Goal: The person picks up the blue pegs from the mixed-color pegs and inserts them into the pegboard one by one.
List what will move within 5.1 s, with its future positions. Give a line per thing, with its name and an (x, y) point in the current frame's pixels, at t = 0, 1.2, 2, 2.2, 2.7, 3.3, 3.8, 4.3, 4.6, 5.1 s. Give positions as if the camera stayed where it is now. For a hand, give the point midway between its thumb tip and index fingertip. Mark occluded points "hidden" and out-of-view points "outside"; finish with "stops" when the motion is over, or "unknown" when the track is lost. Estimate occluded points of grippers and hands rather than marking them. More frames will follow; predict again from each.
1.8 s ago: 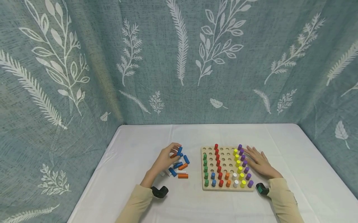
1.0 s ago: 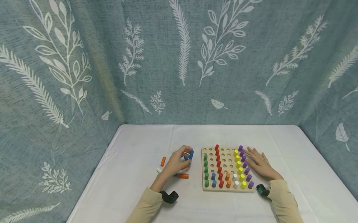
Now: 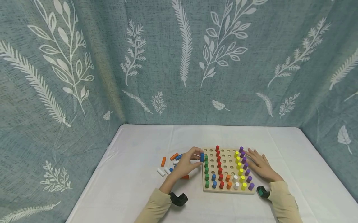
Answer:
blue peg: (202, 157) (210, 160) (213, 166) (213, 166) (214, 169) stops
left hand: (195, 156) (204, 159) (207, 164) (207, 165) (208, 167) (207, 167) (207, 167) (202, 161) (198, 161) (186, 163)

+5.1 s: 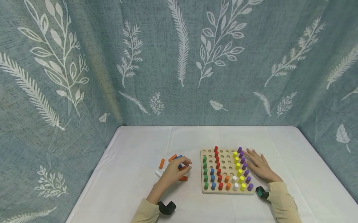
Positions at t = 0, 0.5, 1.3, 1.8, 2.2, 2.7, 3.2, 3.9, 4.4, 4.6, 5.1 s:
blue peg: (172, 174) (172, 174) (172, 174) (172, 173) (172, 173) (171, 173) (175, 167) (187, 163) (191, 161) (194, 160) (197, 159)
left hand: (184, 164) (176, 165) (166, 167) (167, 170) (169, 171) (168, 172) (171, 165) (181, 161) (186, 159) (188, 158) (192, 157)

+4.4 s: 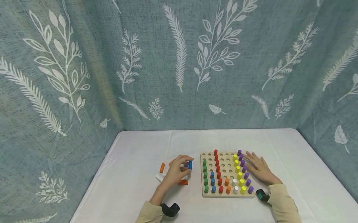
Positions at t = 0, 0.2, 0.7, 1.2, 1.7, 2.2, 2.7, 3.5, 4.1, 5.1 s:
blue peg: (190, 165) (193, 164) (197, 163) (202, 160) (203, 158) (207, 157) (210, 161) (211, 164) (212, 166) (211, 168)
left hand: (185, 163) (187, 162) (191, 161) (195, 158) (197, 155) (202, 155) (204, 158) (205, 162) stops

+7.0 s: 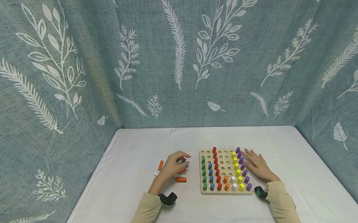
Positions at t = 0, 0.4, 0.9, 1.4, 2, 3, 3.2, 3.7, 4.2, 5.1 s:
blue peg: (176, 169) (176, 169) (176, 169) (176, 169) (177, 169) (181, 159) (182, 158) (187, 157) (190, 157) (197, 156)
left hand: (183, 158) (178, 161) (174, 165) (170, 166) (171, 167) (175, 158) (176, 156) (180, 155) (184, 155) (190, 153)

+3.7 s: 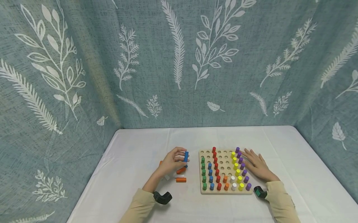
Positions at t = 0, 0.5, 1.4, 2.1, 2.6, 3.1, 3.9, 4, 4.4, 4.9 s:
blue peg: (186, 157) (190, 157) (197, 156) (203, 155) (205, 154) (207, 155) (208, 158) stops
left hand: (179, 155) (183, 155) (190, 153) (196, 152) (198, 152) (200, 153) (202, 156) stops

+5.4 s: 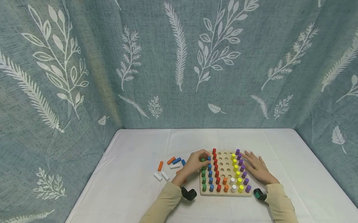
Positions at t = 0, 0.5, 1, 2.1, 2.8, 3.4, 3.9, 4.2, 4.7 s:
left hand: (203, 157) (203, 157) (203, 159) (201, 156) (191, 155) (182, 154) (175, 156) (172, 158) (171, 159)

